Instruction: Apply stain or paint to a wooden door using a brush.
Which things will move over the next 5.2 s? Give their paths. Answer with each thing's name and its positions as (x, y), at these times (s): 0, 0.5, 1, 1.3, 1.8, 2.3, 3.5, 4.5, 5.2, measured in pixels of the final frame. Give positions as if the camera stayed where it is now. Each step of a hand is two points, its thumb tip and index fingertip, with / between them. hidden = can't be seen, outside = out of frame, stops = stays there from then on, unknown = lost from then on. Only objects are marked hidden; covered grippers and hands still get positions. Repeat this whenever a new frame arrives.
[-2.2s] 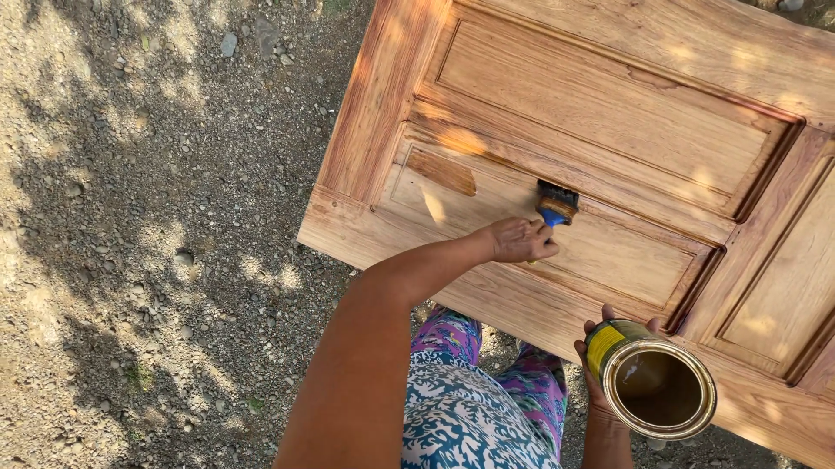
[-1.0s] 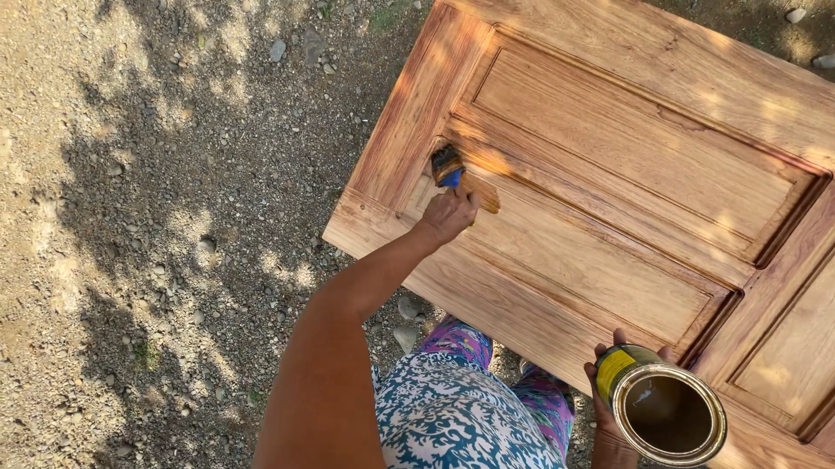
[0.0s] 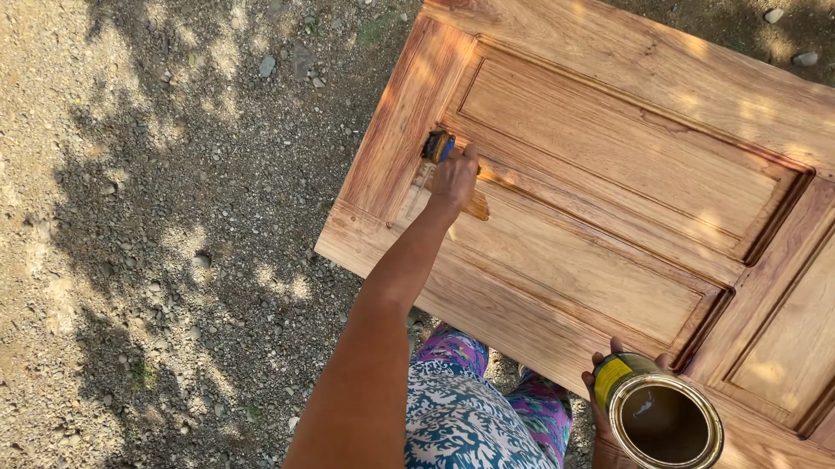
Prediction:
blue-handled paintbrush: (446, 149) (421, 153) (421, 162) (430, 158) (432, 164) (426, 169) hidden (427, 171) (405, 205)
open green and yellow stain can: (658, 412) (657, 413) (649, 416) (650, 424) (651, 428) (648, 428) (642, 422) (633, 429) (633, 427)
left hand: (469, 166)/(464, 150) (442, 170)/(432, 167) (426, 171)/(421, 169) (432, 159)/(426, 160) (434, 193)/(439, 183) (437, 187)/(436, 175) (429, 164)/(421, 156) (436, 196)/(441, 191) (418, 164)/(412, 168)
right hand: (675, 370)/(616, 348) (677, 367)/(620, 345) (668, 368)/(615, 346) (665, 373)/(619, 350) (672, 383)/(620, 355) (665, 383)/(615, 358) (657, 386)/(635, 360) (647, 384)/(599, 365) (651, 393)/(635, 359)

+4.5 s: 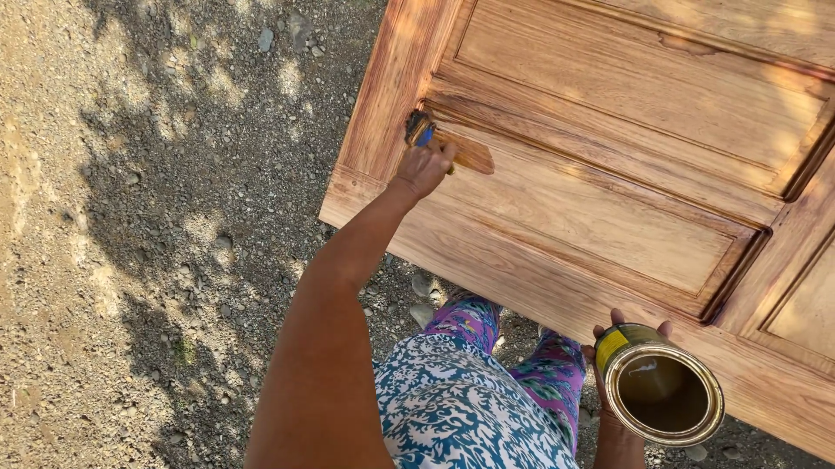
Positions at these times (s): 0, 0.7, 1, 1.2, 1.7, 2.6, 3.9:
blue-handled paintbrush: (424, 134) (405, 172) (415, 168) (403, 173) (394, 189) (393, 186) (416, 159)
open green and yellow stain can: (658, 384) (656, 383) (655, 388) (658, 390) (658, 399) (648, 406) (627, 450)
left hand: (437, 159)/(441, 154) (412, 128)/(408, 133) (414, 128)/(407, 140) (410, 128)/(400, 136) (423, 215)/(420, 210) (411, 168)/(406, 160) (441, 156)/(439, 137)
right hand: (676, 337)/(618, 320) (678, 346)/(656, 311) (668, 341)/(616, 326) (679, 345)/(625, 323) (677, 352)/(624, 333) (668, 354)/(617, 339) (654, 413)/(650, 392)

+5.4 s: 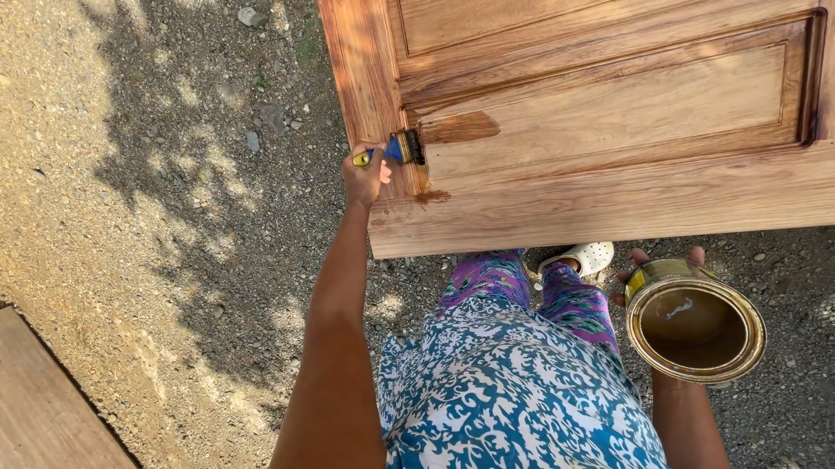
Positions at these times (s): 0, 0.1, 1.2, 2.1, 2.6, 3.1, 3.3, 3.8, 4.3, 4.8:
blue-handled paintbrush: (397, 150) (395, 130) (425, 124) (461, 116) (499, 87) (399, 121) (495, 99) (404, 128) (528, 126) (514, 88)
open green and yellow stain can: (691, 322) (691, 321) (706, 310) (694, 321) (691, 338) (694, 349) (698, 343) (700, 343) (702, 326) (705, 342)
left hand: (385, 145)/(385, 150) (383, 127)/(384, 131) (410, 153)/(423, 148) (458, 142)/(460, 139) (499, 95)/(493, 96) (409, 108)/(405, 109) (507, 101)/(494, 100) (403, 129)/(397, 128) (523, 141)/(521, 142) (507, 96)/(505, 88)
right hand: (711, 255)/(663, 237) (708, 252)/(655, 239) (708, 244)/(693, 229) (709, 273)/(696, 248) (707, 275)/(648, 266) (708, 285)/(650, 278) (718, 286)/(704, 269) (715, 283)/(661, 271) (718, 268)/(701, 250) (721, 279)/(662, 271)

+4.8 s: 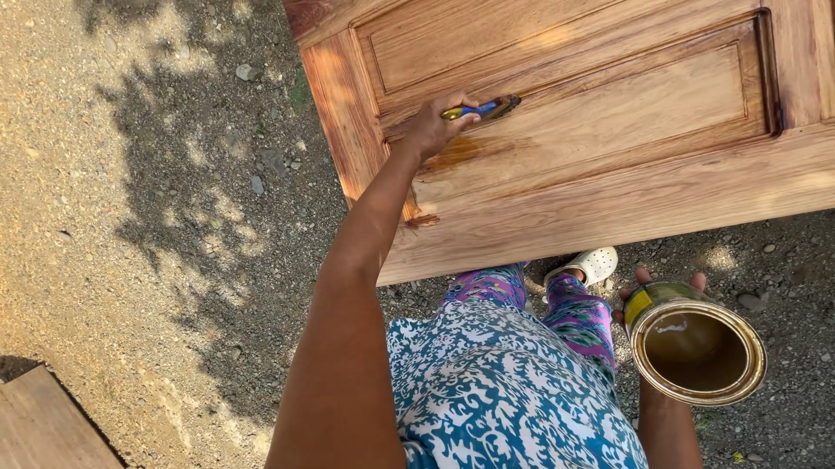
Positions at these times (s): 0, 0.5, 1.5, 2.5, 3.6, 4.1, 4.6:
blue-handled paintbrush: (484, 109) (408, 145) (562, 155) (429, 183) (371, 177) (408, 166) (376, 164)
open green and yellow stain can: (693, 343) (694, 346) (704, 338) (720, 272) (712, 281) (710, 280) (698, 278)
left hand: (478, 118)/(476, 110) (413, 132)/(408, 134) (572, 162)/(565, 169) (419, 187)/(421, 187) (381, 186)/(377, 186) (414, 174)/(412, 173) (371, 170)/(375, 172)
right hand: (704, 277)/(640, 274) (710, 292)/(649, 281) (715, 282)/(655, 273) (706, 202)/(635, 221) (701, 214)/(651, 215) (693, 210)/(624, 226) (681, 209)/(636, 209)

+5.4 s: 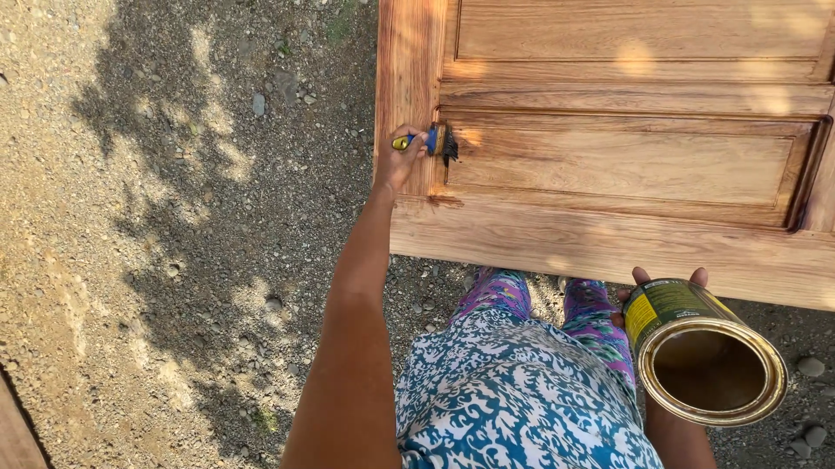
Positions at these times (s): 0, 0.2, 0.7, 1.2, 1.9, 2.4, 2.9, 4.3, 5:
blue-handled paintbrush: (434, 141) (435, 124) (457, 199) (591, 211) (616, 223) (454, 197) (577, 207) (470, 192) (507, 183)
open green and yellow stain can: (702, 350) (708, 362) (729, 378) (751, 430) (734, 422) (740, 413) (741, 424) (732, 415) (731, 416)
left hand: (425, 134)/(426, 136) (430, 127)/(431, 129) (460, 206)/(458, 201) (593, 252)/(599, 245) (597, 258)/(603, 257) (453, 235)/(458, 230) (577, 244)/(575, 243) (491, 183)/(498, 186) (514, 172)/(519, 175)
right hand: (710, 276)/(642, 274) (715, 288)/(646, 288) (747, 304)/(678, 297) (773, 378)/(767, 351) (756, 364)/(746, 345) (760, 373)/(762, 345) (761, 388)/(765, 359) (761, 364)/(751, 349) (760, 387)/(758, 350)

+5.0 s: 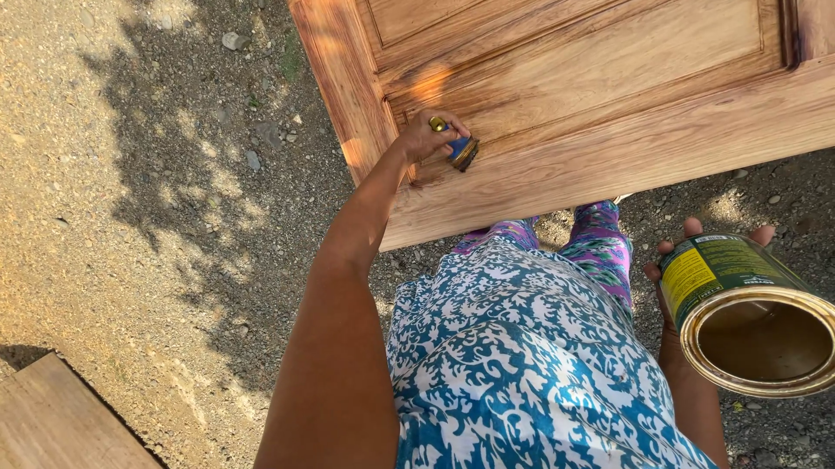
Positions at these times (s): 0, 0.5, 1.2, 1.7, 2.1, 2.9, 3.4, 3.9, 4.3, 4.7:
blue-handled paintbrush: (458, 146) (440, 157) (412, 164) (491, 151) (424, 167) (444, 164) (467, 167) (436, 192) (397, 269) (395, 335)
open green and yellow stain can: (753, 314) (765, 323) (759, 310) (761, 312) (762, 313) (768, 314) (791, 308) (832, 271) (785, 259) (829, 293)
left hand: (461, 134)/(466, 134) (447, 149)/(450, 148) (417, 161)/(419, 163) (486, 151)/(489, 150) (429, 161)/(431, 158) (451, 174)/(453, 173) (463, 186)/(464, 185) (448, 194)/(442, 183) (408, 260)/(416, 258) (367, 326)/(381, 327)
right hand: (777, 272)/(762, 232) (786, 282)/(776, 246) (780, 278)/(767, 235) (779, 255)/(759, 228) (780, 277)/(768, 235) (793, 284)/(775, 240) (811, 238)/(789, 216) outside/(767, 226) outside/(727, 236) (819, 246)/(717, 249)

